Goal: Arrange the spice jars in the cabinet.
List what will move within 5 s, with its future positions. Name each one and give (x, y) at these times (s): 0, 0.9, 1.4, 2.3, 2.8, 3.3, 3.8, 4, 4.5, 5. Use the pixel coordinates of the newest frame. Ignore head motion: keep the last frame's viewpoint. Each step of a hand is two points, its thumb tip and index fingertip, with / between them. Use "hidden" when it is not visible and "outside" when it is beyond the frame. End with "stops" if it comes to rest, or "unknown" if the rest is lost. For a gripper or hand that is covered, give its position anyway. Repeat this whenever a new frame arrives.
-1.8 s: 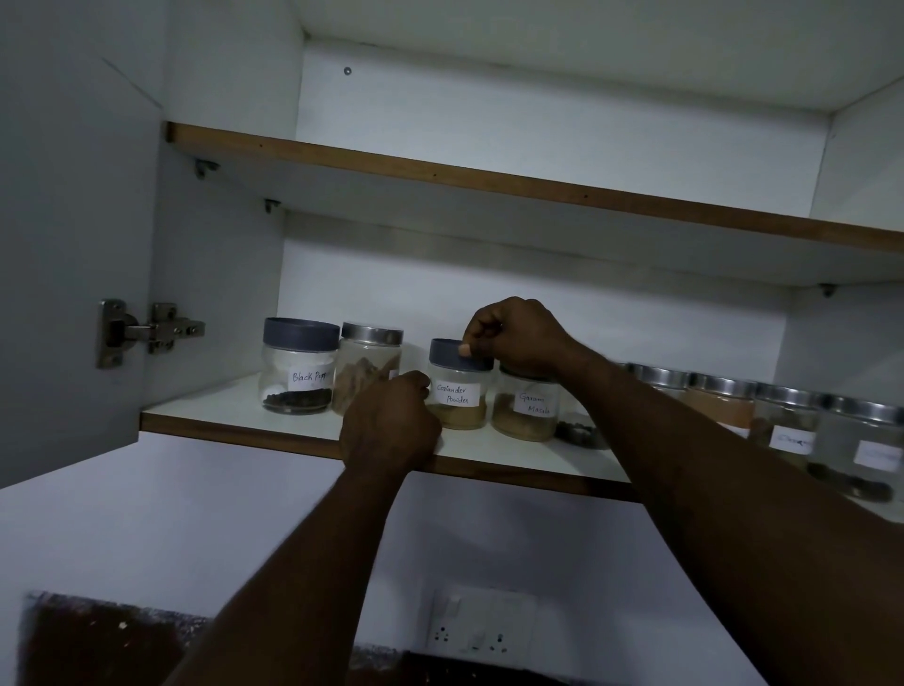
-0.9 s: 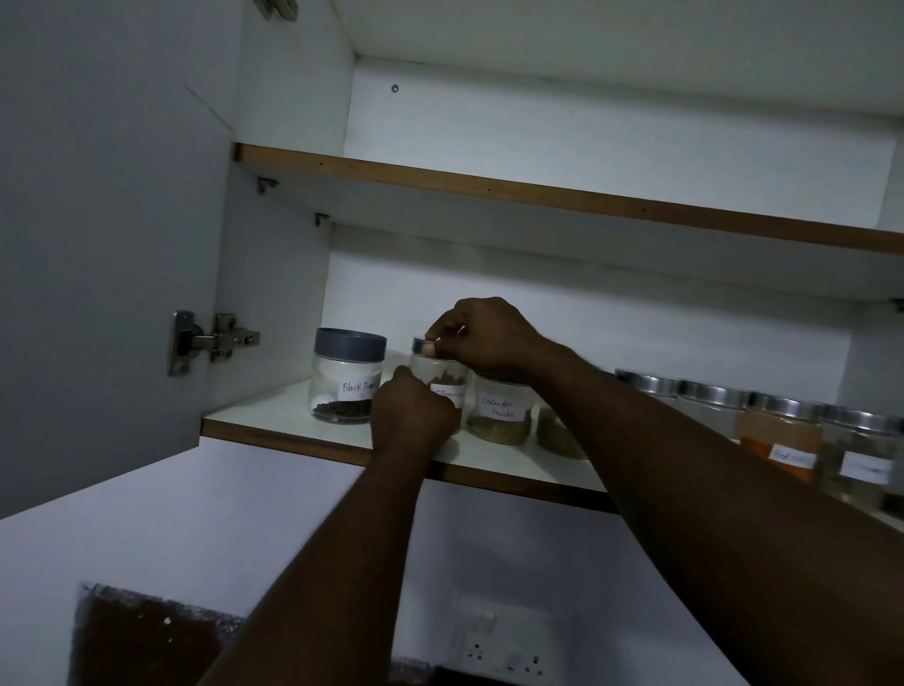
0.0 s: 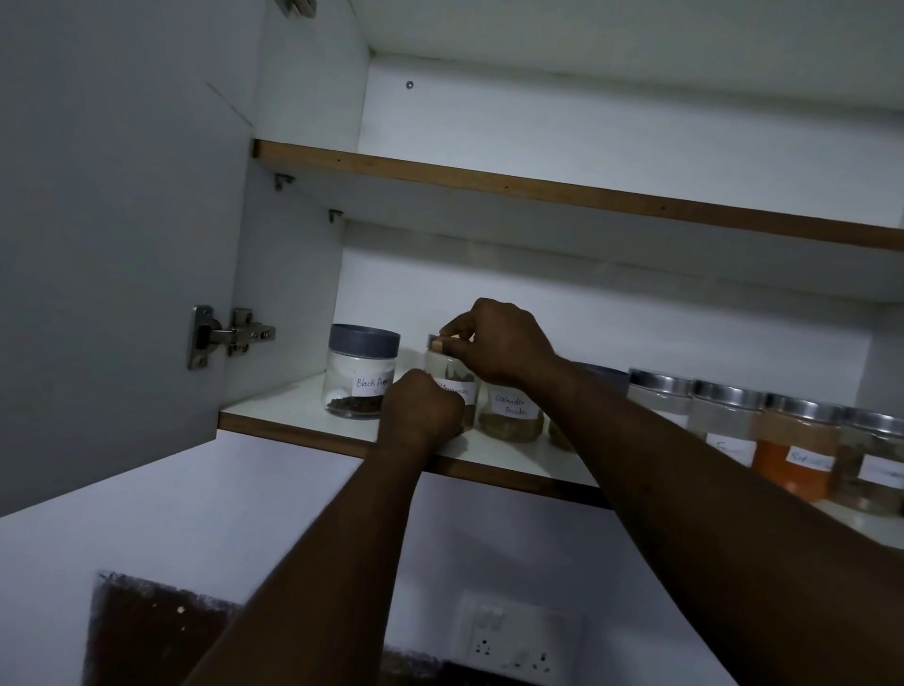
black pepper jar with grey lid: (360, 372) (380, 372) (384, 372) (386, 372) hidden hidden hidden hidden hidden hidden
small brown spice jar with steel lid: (872, 461) (872, 461) (872, 461) (872, 461) (872, 461) (873, 443) (828, 433) (815, 424) (791, 415) (804, 431)
cloves jar with steel lid: outside outside outside outside outside outside (888, 456) (858, 445) (846, 437) (863, 438)
left hand: (447, 400)/(438, 397) (379, 412)/(346, 369) (390, 405)/(355, 361) (483, 437)/(476, 383) (836, 511)/(860, 469) outside (903, 492)/(897, 402) (885, 483)/(876, 396) (829, 464)/(831, 388) (836, 469)/(797, 375)
right hand: (433, 339)/(444, 331) (383, 343)/(376, 327) (372, 342)/(383, 327) (690, 456)/(695, 426) outside outside (880, 486)/outside (857, 473)/(899, 402) (825, 464)/(869, 394) (834, 463)/(848, 397)

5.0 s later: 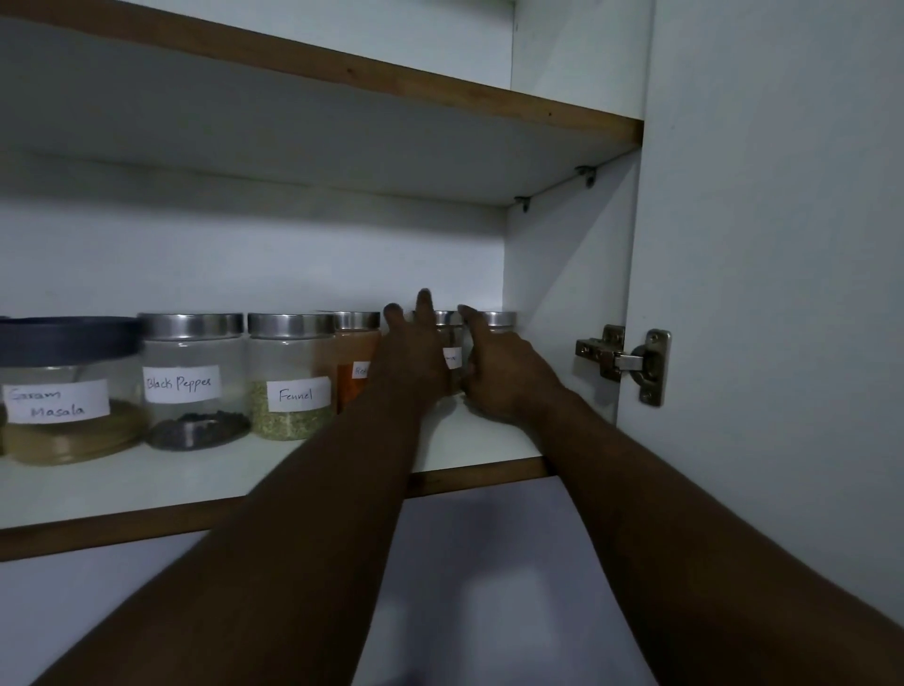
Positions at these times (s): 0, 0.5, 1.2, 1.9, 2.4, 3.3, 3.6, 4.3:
red chilli powder jar with steel lid: (356, 359) (356, 359) (356, 359) (356, 359) (356, 359) (337, 349) (335, 353) (369, 352)
left hand: (463, 383)/(423, 289) (441, 370)/(416, 293) (440, 380)/(401, 302) (434, 390)/(420, 368) (435, 389)/(423, 355) (378, 413)/(351, 394) (359, 412)/(317, 373) (373, 398)/(370, 392)
right hand: (459, 377)/(469, 304) (463, 383)/(463, 306) (470, 370)/(484, 333) (472, 391)/(464, 388) (464, 391)/(467, 394) (379, 405)/(405, 364) (361, 401)/(388, 355) (383, 387)/(390, 370)

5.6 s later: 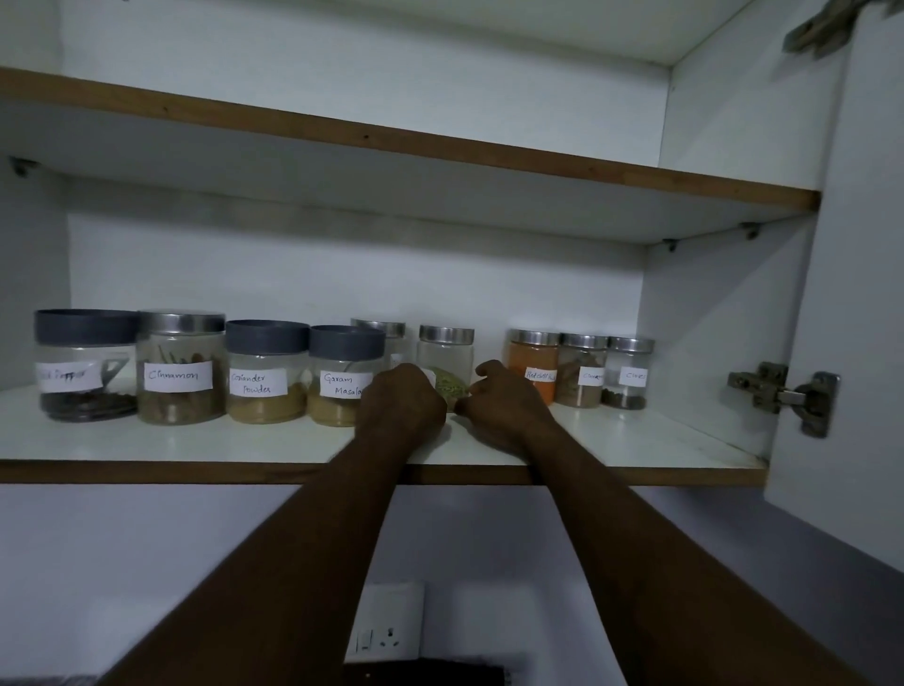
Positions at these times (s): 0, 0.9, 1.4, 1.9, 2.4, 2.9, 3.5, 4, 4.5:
black pepper jar with steel lid: (386, 347) (386, 347) (386, 347) (386, 347) (386, 347) (381, 353) (421, 358) (433, 357) (432, 359)
fennel jar with steel lid: (445, 366) (474, 366) (483, 366) stops
left hand: (425, 398)/(417, 390) (455, 403)/(442, 392) (459, 401)/(451, 390) (472, 412)/(460, 383) (453, 411)/(439, 399) (406, 394)/(389, 390) (417, 409)/(406, 396) (421, 402)/(405, 384) (421, 404)/(406, 398)
right hand: (454, 401)/(473, 377) (479, 392)/(498, 370) (481, 390)/(501, 374) (478, 396)/(489, 391) (466, 405)/(473, 384) (413, 404)/(431, 365) (415, 393)/(439, 366) (425, 392)/(453, 369) (427, 391)/(455, 365)

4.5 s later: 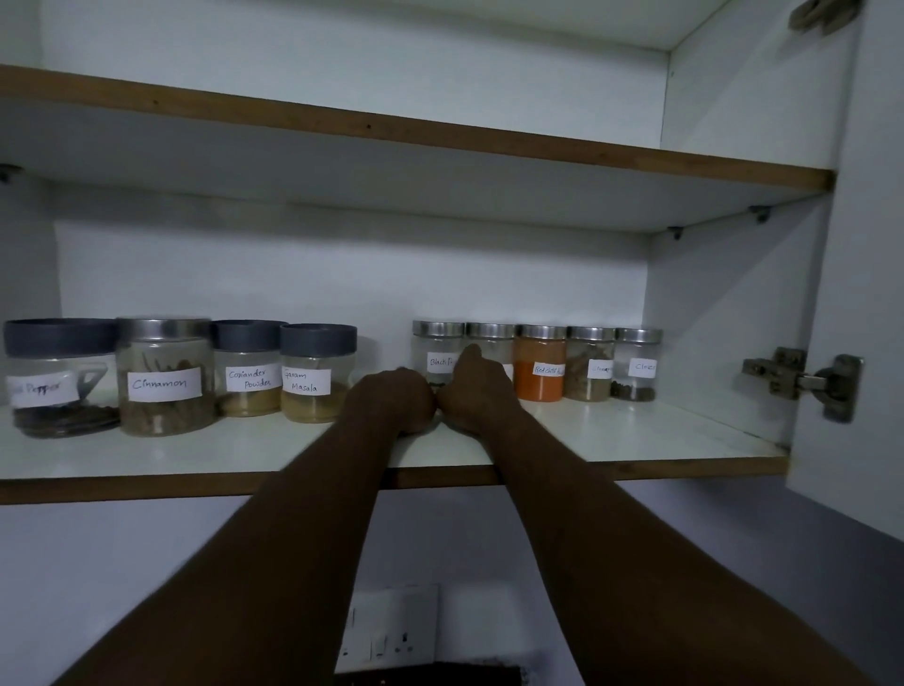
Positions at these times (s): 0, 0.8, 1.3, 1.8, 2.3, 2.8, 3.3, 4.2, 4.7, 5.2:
large cinnamon jar with steel lid: (165, 376) (165, 376) (165, 376) (165, 376) (165, 376) (165, 376) (163, 365) (303, 366) (313, 362) (319, 358)
coriander powder jar with grey lid: (247, 368) (247, 368) (247, 368) (247, 368) (232, 360) (211, 341) (178, 354) stops
garam masala jar with grey lid: (316, 372) (322, 373) (385, 368) (382, 362) stops
left hand: (429, 404)/(413, 399) (304, 405)/(289, 399) (369, 410)/(362, 387) (371, 409)/(361, 388) (304, 399)/(281, 389) (268, 386)/(252, 372) (190, 376)/(89, 358) (290, 405)/(253, 405) (293, 412)/(285, 377) (305, 412)/(300, 392)
right hand: (435, 391)/(462, 363) (318, 430)/(353, 360) (353, 404)/(398, 358) (372, 402)/(399, 371) (340, 409)/(360, 384) (319, 408)/(343, 380) (305, 415)/(320, 379) (294, 411)/(319, 366) (297, 415)/(312, 371) (294, 413)/(320, 371)

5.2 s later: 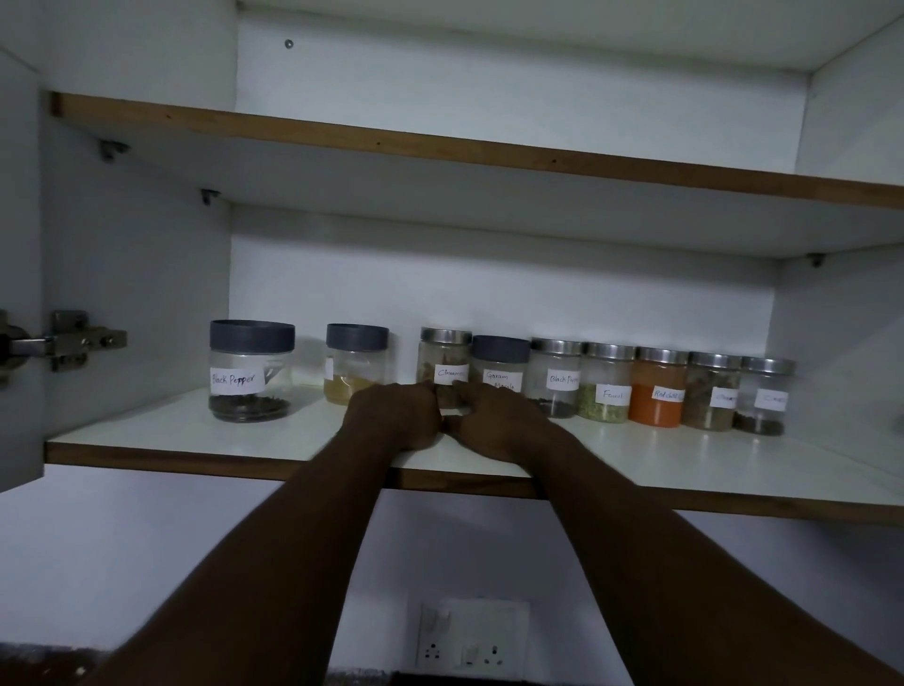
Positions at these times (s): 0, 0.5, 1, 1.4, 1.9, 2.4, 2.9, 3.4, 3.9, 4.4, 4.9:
black pepper jar with grey lid: (251, 371) (251, 371) (251, 371) (251, 371) (251, 371) (251, 371) (251, 371) (251, 371) (257, 366) (303, 364) (330, 357)
coriander powder jar with grey lid: (356, 362) (356, 362) (350, 360) (372, 364) (379, 361) stops
left hand: (439, 418)/(429, 398) (446, 416)/(428, 389) (356, 397)/(343, 397) (359, 387)/(351, 388) (363, 379)/(354, 374) (361, 382)/(359, 379) (366, 388)/(359, 379) (340, 399)/(341, 397) (276, 400)/(203, 354) (273, 410)/(268, 391) (304, 386)/(297, 373)
right hand: (432, 418)/(446, 380) (436, 414)/(437, 386) (384, 418)/(397, 399) (372, 410)/(386, 362) (375, 412)/(391, 364) (376, 409)/(404, 368) (372, 409)/(401, 369) (367, 411)/(385, 416) (269, 431)/(293, 383) (258, 417)/(309, 369) (286, 396)/(343, 358)

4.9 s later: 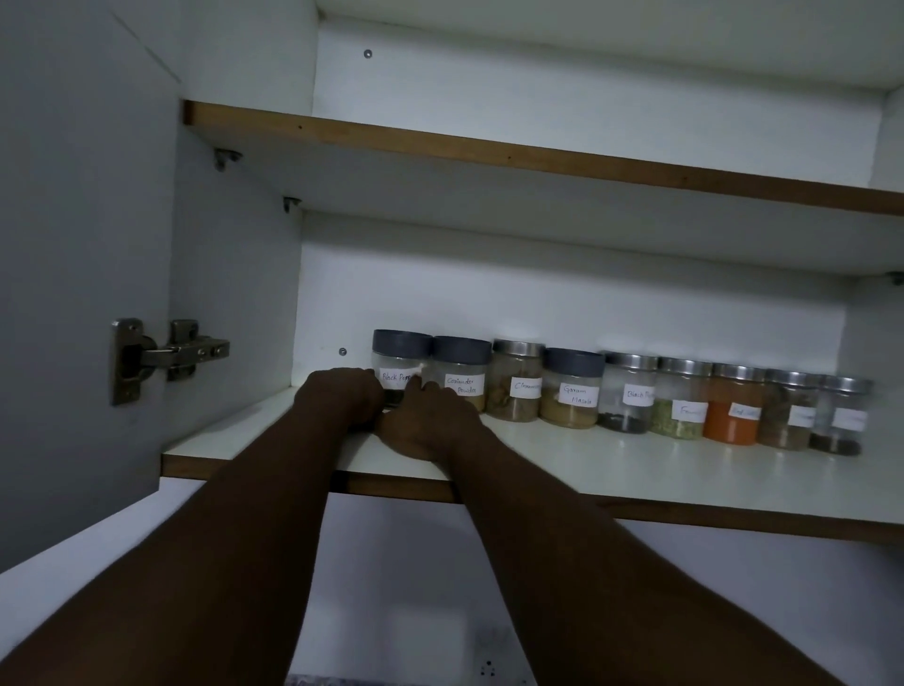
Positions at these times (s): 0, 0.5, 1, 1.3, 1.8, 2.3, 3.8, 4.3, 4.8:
left hand: (378, 398)/(366, 384) (368, 406)/(354, 402) (450, 411)/(443, 382) (451, 407)/(446, 378) (447, 414)/(441, 384) (444, 420)/(433, 372) (427, 408)/(390, 340) (432, 422)/(390, 369) (440, 452)/(432, 461)
right hand: (371, 408)/(419, 370) (377, 424)/(428, 388) (464, 428)/(495, 408) (471, 427)/(492, 407) (467, 427)/(489, 408) (499, 398)/(517, 389) (507, 406)/(521, 330) (504, 410)/(503, 411) (514, 451)/(510, 449)

